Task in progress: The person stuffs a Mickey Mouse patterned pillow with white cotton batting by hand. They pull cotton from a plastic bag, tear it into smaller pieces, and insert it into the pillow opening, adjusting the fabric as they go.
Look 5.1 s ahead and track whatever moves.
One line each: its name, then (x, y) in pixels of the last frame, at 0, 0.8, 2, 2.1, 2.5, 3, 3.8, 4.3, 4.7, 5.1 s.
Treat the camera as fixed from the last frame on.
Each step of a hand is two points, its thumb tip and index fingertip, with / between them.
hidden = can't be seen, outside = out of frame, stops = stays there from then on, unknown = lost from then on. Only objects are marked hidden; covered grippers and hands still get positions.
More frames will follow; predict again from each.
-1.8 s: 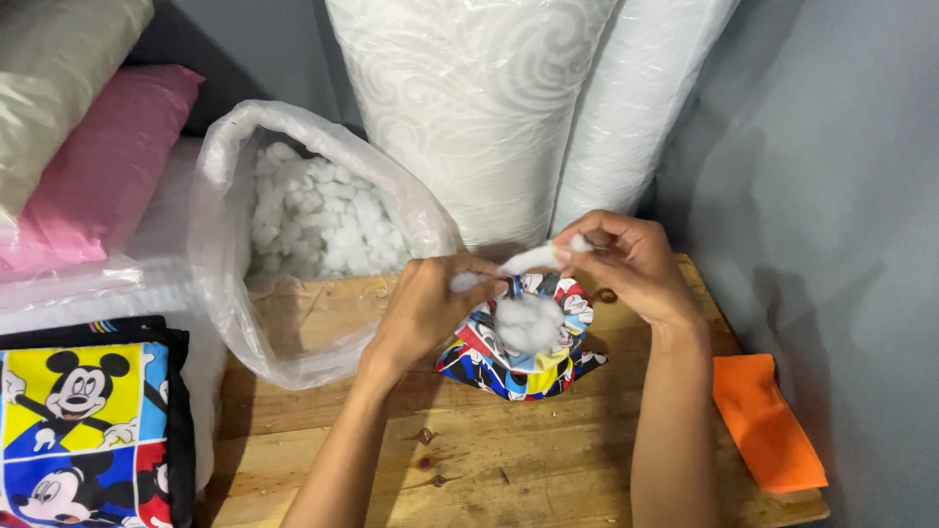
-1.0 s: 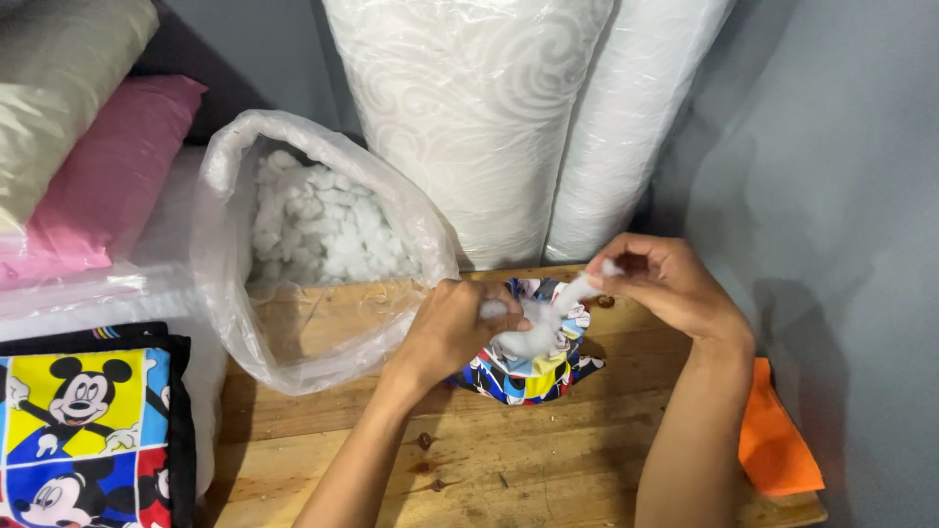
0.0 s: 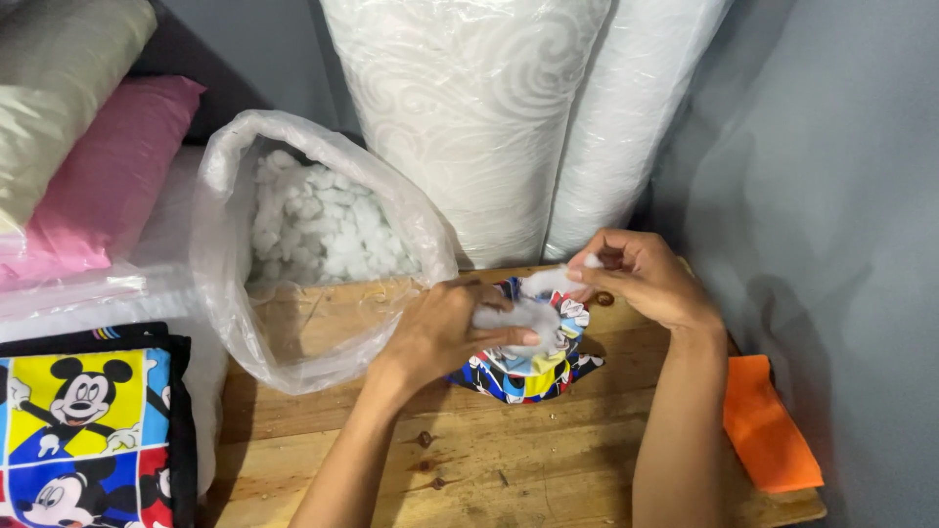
handful of white cotton batting: (506, 311) (503, 267) (477, 269) (469, 264) (456, 260) (461, 266) (490, 284) (500, 281) (486, 285) (399, 257)
left hand: (533, 339)/(510, 316) (492, 278)/(497, 268) (478, 271)/(487, 260) (473, 266)/(483, 253) (467, 259)/(473, 246) (472, 267)/(477, 256) (508, 262)/(506, 264) (515, 284)/(509, 268) (499, 280)/(504, 276) (413, 240)/(414, 238)
right hand: (573, 277)/(570, 269) (558, 246)/(552, 240) (475, 311)/(493, 308) (479, 305)/(484, 292) (530, 298)/(529, 287) (534, 267)/(533, 270) (532, 272)/(531, 250) (535, 272)/(528, 260) (530, 280)/(527, 266) (551, 284)/(549, 267)

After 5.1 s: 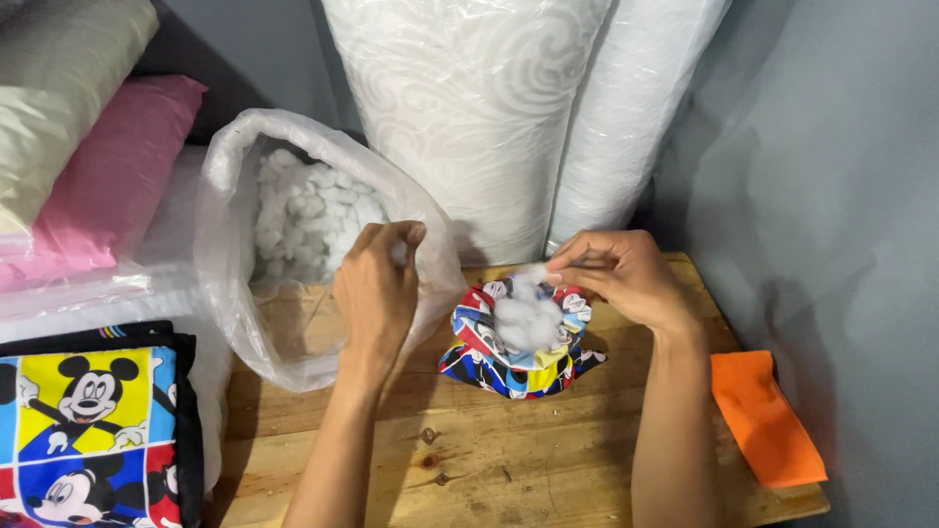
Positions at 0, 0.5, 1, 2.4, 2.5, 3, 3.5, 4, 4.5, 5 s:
handful of white cotton batting: (401, 254) (447, 283) (466, 282) (457, 288) (457, 288) (493, 292) (518, 278) (500, 273) (487, 269) (496, 280)
left hand: (415, 237)/(416, 235) (478, 291)/(485, 274) (499, 287)/(503, 269) (465, 253)/(472, 244) (468, 255)/(475, 245) (491, 258)/(506, 239) (517, 275)/(506, 273) (549, 288)/(536, 273) (524, 247)/(500, 255) (514, 258)/(521, 254)
right hand: (553, 280)/(550, 264) (536, 288)/(535, 288) (545, 268)/(540, 258) (528, 339)/(526, 342) (526, 333)/(524, 337) (504, 313)/(500, 260) (547, 265)/(547, 261) (529, 269)/(530, 240) (519, 280)/(517, 258) (549, 277)/(545, 261)

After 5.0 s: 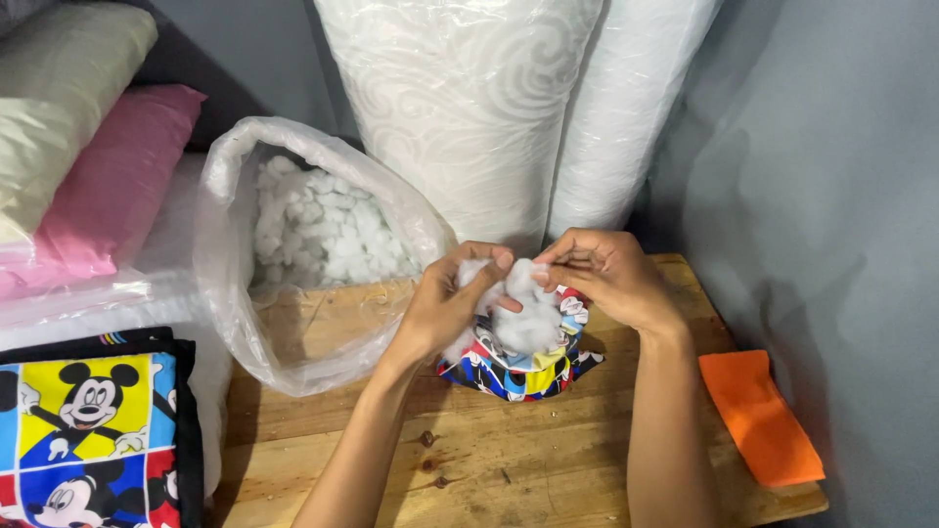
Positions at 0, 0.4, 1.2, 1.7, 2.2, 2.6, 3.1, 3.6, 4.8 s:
handful of white cotton batting: (491, 282) (490, 282) (490, 273) (487, 277) (475, 276) (504, 304) (511, 296) (498, 285) (423, 262)
left hand: (508, 260)/(515, 256) (514, 286)/(514, 271) (515, 273)/(509, 260) (534, 283)/(532, 253) (509, 283)/(503, 260) (535, 312)/(537, 298) (517, 313)/(519, 291) (544, 302)/(536, 255) (441, 244)/(441, 238)
right hand: (544, 279)/(540, 262) (543, 275)/(537, 261) (515, 289)/(517, 251) (526, 283)/(519, 267) (566, 265)/(553, 250) (564, 279)/(558, 261) (563, 286)/(558, 272) (539, 285)/(538, 273) (551, 308)/(547, 292)

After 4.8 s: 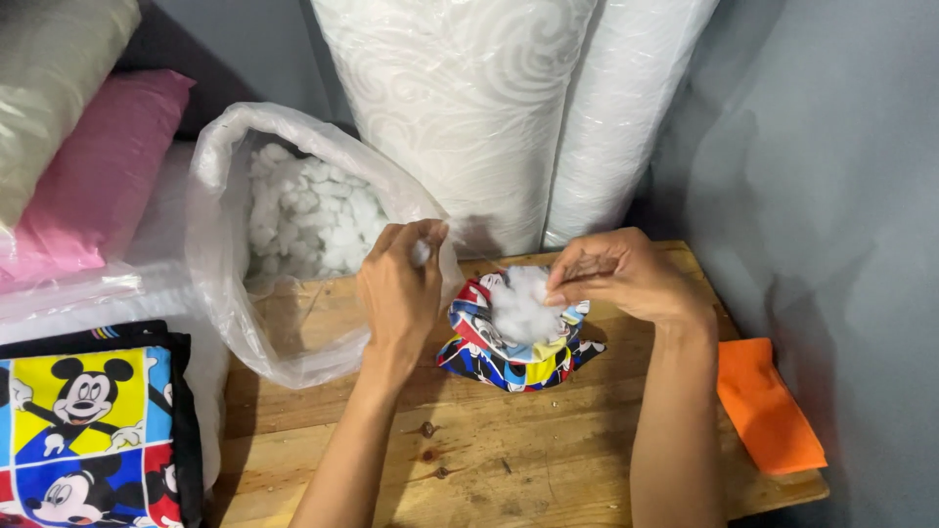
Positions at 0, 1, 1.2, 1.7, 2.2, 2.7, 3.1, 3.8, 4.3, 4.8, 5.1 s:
Mickey Mouse patterned pillow cover: (518, 342) (530, 350) (521, 347) (512, 347) (511, 358) (513, 357) (506, 366) (501, 360) (508, 367) (506, 366) (514, 363)
handful of white cotton batting: (420, 254) (505, 325) (470, 290) (468, 293) (465, 312) (479, 326) (470, 324) (456, 316) (467, 333) (454, 325) (454, 333)
left hand: (439, 235)/(439, 229) (513, 350)/(510, 339) (512, 306)/(500, 296) (488, 302)/(489, 291) (483, 327)/(485, 319) (505, 342)/(504, 332) (501, 350)/(481, 329) (482, 335)/(467, 312) (510, 349)/(484, 345) (482, 349)/(464, 328) (494, 359)/(466, 353)
right hand: (552, 299)/(548, 284) (528, 315)/(524, 309) (521, 323)/(521, 318) (530, 352)/(508, 331) (517, 363)/(503, 335) (516, 379)/(518, 382) (533, 367)/(514, 355) (525, 374)/(522, 373) (518, 373)/(505, 358) (555, 319)/(563, 302) (555, 329)/(565, 336)

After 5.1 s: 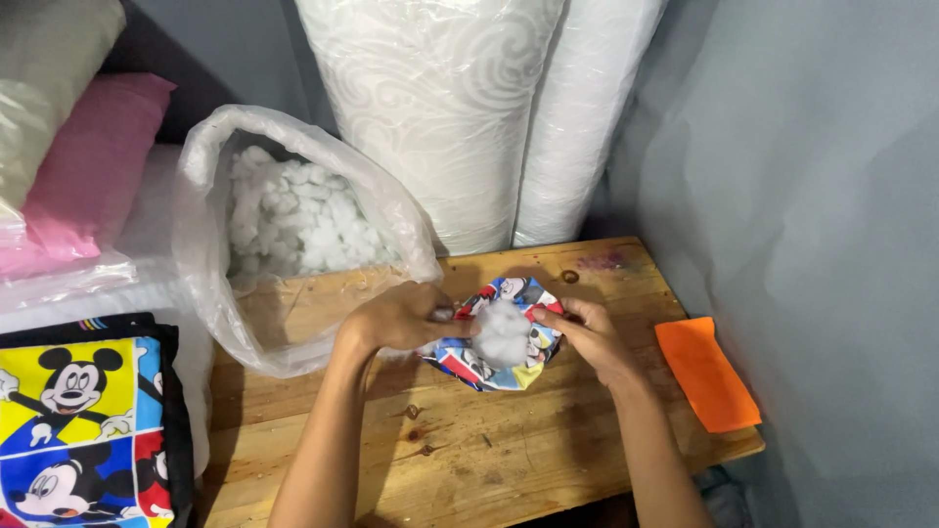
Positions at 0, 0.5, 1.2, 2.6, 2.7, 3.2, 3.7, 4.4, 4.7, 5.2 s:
Mickey Mouse patterned pillow cover: (496, 336) (522, 330) (520, 359) (530, 364) (526, 368) (547, 311) (549, 335) (560, 374) stops
handful of white cotton batting: (440, 314) (444, 307) (459, 354) (469, 344) (458, 337) (464, 361) (471, 367) (492, 437) (469, 438) (472, 431)
left hand: (478, 333)/(450, 333) (496, 297)/(475, 303) (506, 372)/(494, 366) (498, 349)/(485, 336) (471, 340)/(464, 330) (493, 368)/(470, 351) (503, 367)/(483, 356) (523, 438)/(502, 412) (496, 427)/(486, 419) (513, 429)/(504, 414)
right hand: (529, 310)/(538, 318) (534, 322)/(540, 298) (549, 360)/(567, 346) (549, 350)/(556, 317) (563, 373)/(547, 326) (577, 369)/(566, 341) (592, 374)/(569, 366) (597, 433)/(583, 445) (618, 418)/(622, 404) (599, 425)/(597, 405)

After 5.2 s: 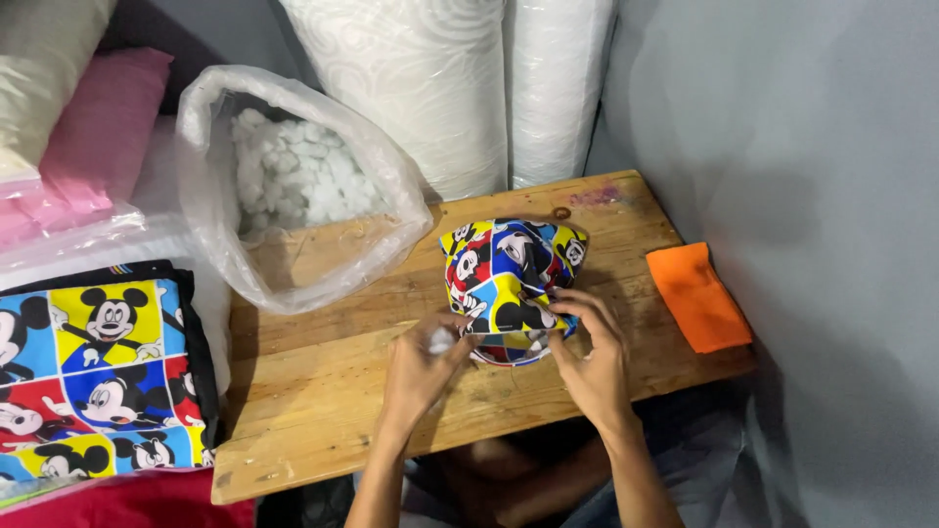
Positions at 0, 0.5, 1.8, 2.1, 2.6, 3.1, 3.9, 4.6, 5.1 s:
Mickey Mouse patterned pillow cover: (511, 283) (509, 303) stops
handful of white cotton batting: (440, 340) (444, 378) (453, 378) (449, 379) (447, 403) (486, 396) (450, 398) (490, 409) (500, 407)
left hand: (478, 337)/(471, 325) (471, 376)/(453, 337) (481, 365)/(484, 360) (481, 365)/(477, 360) (431, 372)/(441, 369) (486, 386)/(486, 377) (465, 392)/(475, 385) (497, 419)/(499, 392) (486, 396)/(489, 385)
right hand: (556, 329)/(551, 310) (536, 361)/(528, 343) (529, 361)/(572, 337) (550, 350)/(558, 341) (545, 392)/(566, 375) (507, 412)/(514, 400) (532, 377)/(524, 372) (503, 427)/(505, 393) (527, 407)/(532, 401)

